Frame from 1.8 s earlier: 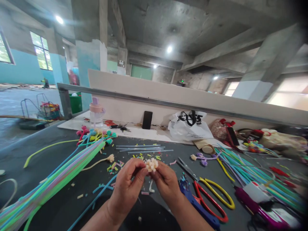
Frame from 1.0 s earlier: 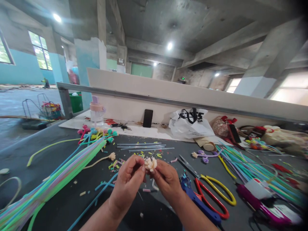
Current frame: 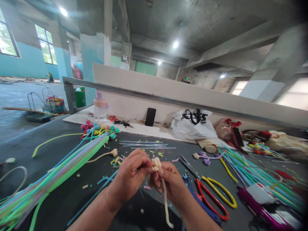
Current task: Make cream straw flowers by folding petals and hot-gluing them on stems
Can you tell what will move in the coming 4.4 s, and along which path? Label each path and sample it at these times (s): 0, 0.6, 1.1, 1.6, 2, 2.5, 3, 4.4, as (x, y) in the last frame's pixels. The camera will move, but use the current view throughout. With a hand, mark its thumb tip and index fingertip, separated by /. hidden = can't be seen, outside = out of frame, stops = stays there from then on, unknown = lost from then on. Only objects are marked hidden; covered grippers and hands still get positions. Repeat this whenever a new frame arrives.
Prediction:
cream straw flower with stem: (156, 165) (157, 170) (158, 175) (158, 173) (155, 171) (156, 166) (156, 164) (161, 166)
left hand: (153, 165)/(150, 172) (147, 168)/(152, 168) (154, 172)/(155, 177) (151, 168)/(154, 174) (150, 166)/(151, 173) (152, 168)/(152, 170) (151, 166)/(152, 168) (142, 155)/(147, 155)
right hand: (158, 169)/(155, 181) (158, 176)/(156, 186) (159, 180)/(155, 189) (158, 179)/(156, 189) (155, 177)/(156, 186) (157, 171)/(158, 180) (157, 168)/(157, 178) (161, 172)/(157, 182)

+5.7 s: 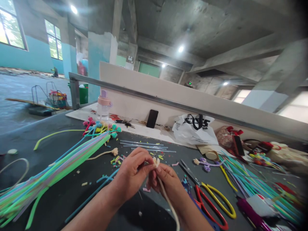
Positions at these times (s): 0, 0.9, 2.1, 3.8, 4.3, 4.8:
cream straw flower with stem: (156, 164) (159, 162) (160, 150) (111, 151) stops
left hand: (153, 164)/(153, 168) (148, 159)/(150, 156) (157, 162)/(160, 157) outside/(5, 189) (15, 205)/(32, 193) outside/(35, 209)
right hand: (157, 167)/(154, 179) (158, 165)/(153, 175) (159, 156)/(153, 160) unknown

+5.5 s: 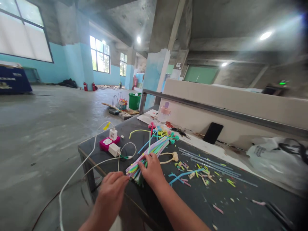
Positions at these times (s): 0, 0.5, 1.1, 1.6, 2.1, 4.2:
long cream straw: hidden hidden (127, 175) (122, 166) hidden (224, 188)
left hand: (127, 182)/(130, 178) (124, 173)/(124, 176) (125, 173)/(126, 176) (101, 172)/(101, 173) unknown
right hand: (140, 162)/(142, 158) (141, 164)/(144, 157) (141, 163)/(143, 156) (141, 163)/(143, 156) (149, 164)/(153, 153) unknown

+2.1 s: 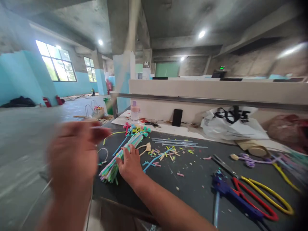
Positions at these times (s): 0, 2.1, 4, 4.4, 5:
long cream straw: hidden (177, 155) (163, 181) (163, 180) (166, 174)
scissors with red and yellow handles: (238, 178) (238, 178) (238, 178) (237, 177) (227, 176)

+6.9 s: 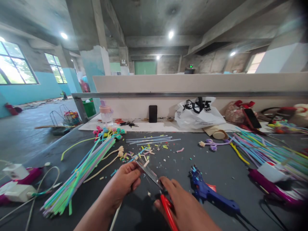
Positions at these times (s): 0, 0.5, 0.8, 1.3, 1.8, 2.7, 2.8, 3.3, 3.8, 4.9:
long cream straw: (123, 200) (123, 201) (123, 200) (122, 200) (124, 197) (130, 197) (130, 198) (128, 198) (122, 198) (126, 199)
left hand: (146, 167)/(147, 171) (147, 166)/(147, 172) (146, 166)/(143, 171) (144, 169)/(140, 174) (140, 166)/(137, 171) (144, 170)/(141, 174) (144, 170)/(141, 175) (143, 171)/(141, 175) (140, 169)/(136, 175) (143, 170)/(140, 175)
right hand: (160, 201)/(158, 184) (159, 200)/(158, 191) (159, 197)/(159, 191) (158, 194)/(161, 192) (161, 192)/(163, 192) (157, 202)/(158, 194) (157, 202)/(158, 195) (157, 202)/(159, 197) (160, 193)/(163, 195) (157, 204)/(159, 197)

